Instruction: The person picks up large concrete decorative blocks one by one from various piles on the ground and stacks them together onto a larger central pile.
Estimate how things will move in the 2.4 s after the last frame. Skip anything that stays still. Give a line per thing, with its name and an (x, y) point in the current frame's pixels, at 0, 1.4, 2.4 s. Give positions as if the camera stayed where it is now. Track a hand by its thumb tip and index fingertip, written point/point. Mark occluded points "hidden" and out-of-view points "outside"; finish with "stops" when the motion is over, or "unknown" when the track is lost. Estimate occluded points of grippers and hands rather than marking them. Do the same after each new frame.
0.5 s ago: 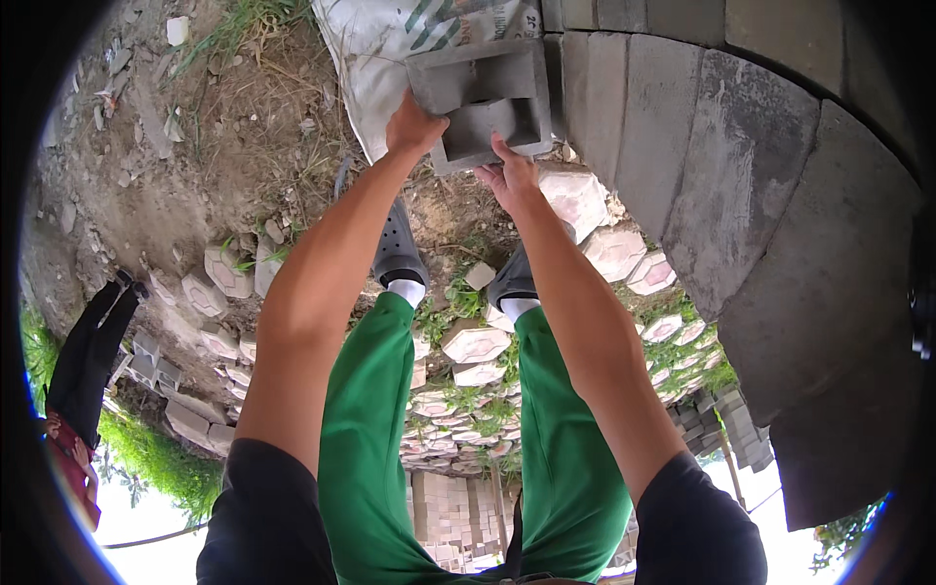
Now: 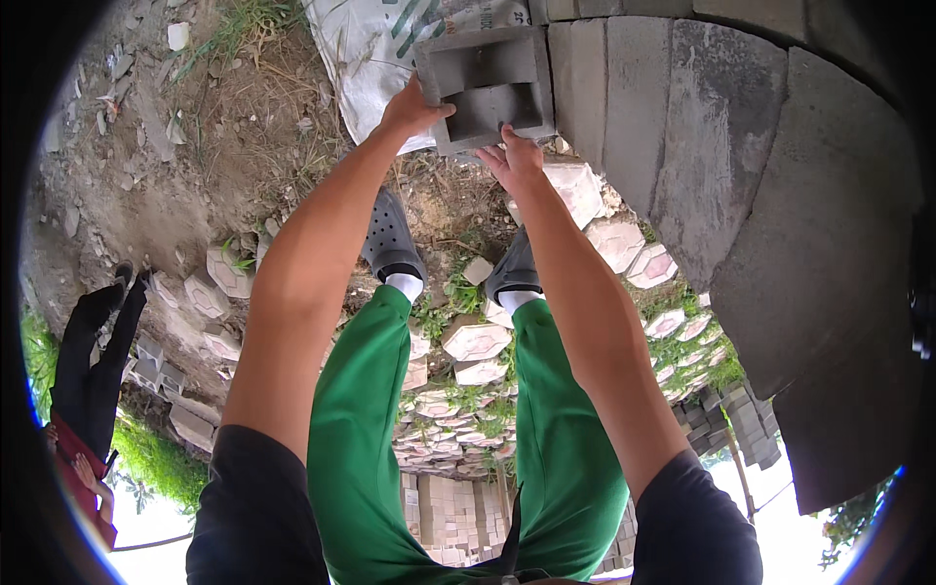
left hand: (448, 111)/(421, 74) (716, 544)/(720, 522) (691, 512)/(698, 509)
right hand: (502, 126)/(503, 130) (677, 556)/(670, 533) (665, 524)/(662, 514)

